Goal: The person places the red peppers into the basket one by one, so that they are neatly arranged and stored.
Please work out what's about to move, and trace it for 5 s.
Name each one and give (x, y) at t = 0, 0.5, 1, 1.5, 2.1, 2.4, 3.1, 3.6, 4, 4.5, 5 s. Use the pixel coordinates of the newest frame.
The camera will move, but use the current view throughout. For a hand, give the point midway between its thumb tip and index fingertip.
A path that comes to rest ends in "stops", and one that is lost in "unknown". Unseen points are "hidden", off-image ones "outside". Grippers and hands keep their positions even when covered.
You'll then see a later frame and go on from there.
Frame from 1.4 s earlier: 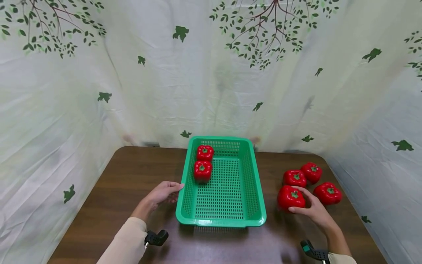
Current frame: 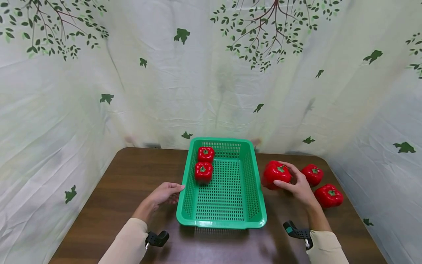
red bell pepper: (276, 175) (264, 170) (247, 168) (229, 170) (213, 176) (209, 182) (204, 187) (203, 190) (202, 192) stops
right hand: (272, 171) (259, 166) (241, 166) (223, 168) (207, 175) (202, 180) (198, 187) (198, 189) (197, 192) (194, 193) (193, 193)

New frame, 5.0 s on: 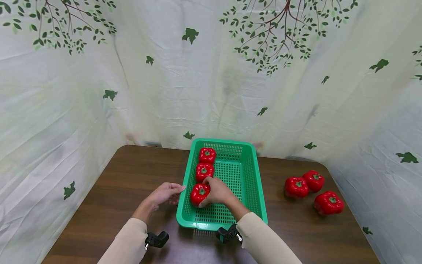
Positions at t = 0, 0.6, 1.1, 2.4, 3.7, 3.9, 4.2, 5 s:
right hand: (195, 194) (197, 192) (206, 189) (283, 180) (330, 193) (326, 196) stops

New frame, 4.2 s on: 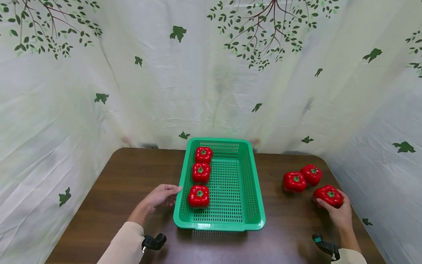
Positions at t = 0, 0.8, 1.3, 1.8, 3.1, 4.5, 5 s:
red bell pepper: (328, 197) (326, 199) (319, 196) (308, 190) (277, 166) (234, 153) (227, 152)
right hand: (323, 192) (324, 194) (316, 192) (304, 185) (274, 161) (231, 148) (223, 147)

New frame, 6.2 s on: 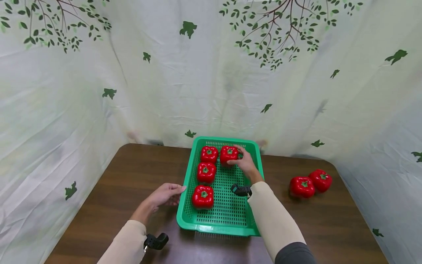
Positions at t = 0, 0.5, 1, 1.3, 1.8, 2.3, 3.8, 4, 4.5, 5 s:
right hand: (225, 153) (224, 156) (223, 155) (226, 153) (225, 153) (231, 162) (285, 180) (293, 181) (308, 181) (309, 182)

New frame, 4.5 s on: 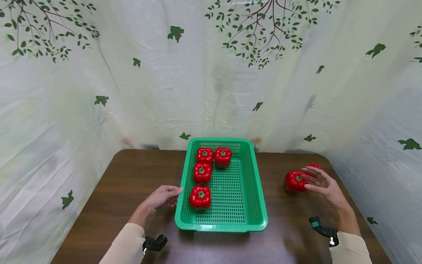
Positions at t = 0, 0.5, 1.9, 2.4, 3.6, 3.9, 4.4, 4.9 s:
red bell pepper: (296, 181) (296, 181) (294, 184) (293, 185) (288, 181) (286, 179) (282, 176) (275, 173)
right hand: (300, 175) (302, 176) (288, 181) (287, 182) (283, 177) (283, 175) (278, 171) (271, 168)

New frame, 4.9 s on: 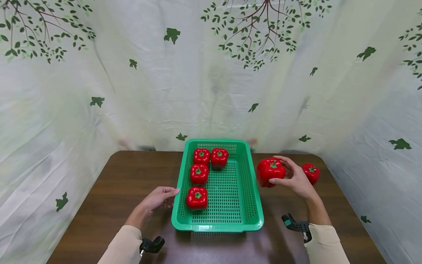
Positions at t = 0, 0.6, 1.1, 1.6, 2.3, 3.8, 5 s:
red bell pepper: (271, 172) (258, 169) (250, 167) (240, 164) (229, 166) (219, 173) (218, 173)
right hand: (267, 168) (254, 166) (244, 164) (235, 160) (224, 161) (214, 171) (212, 172)

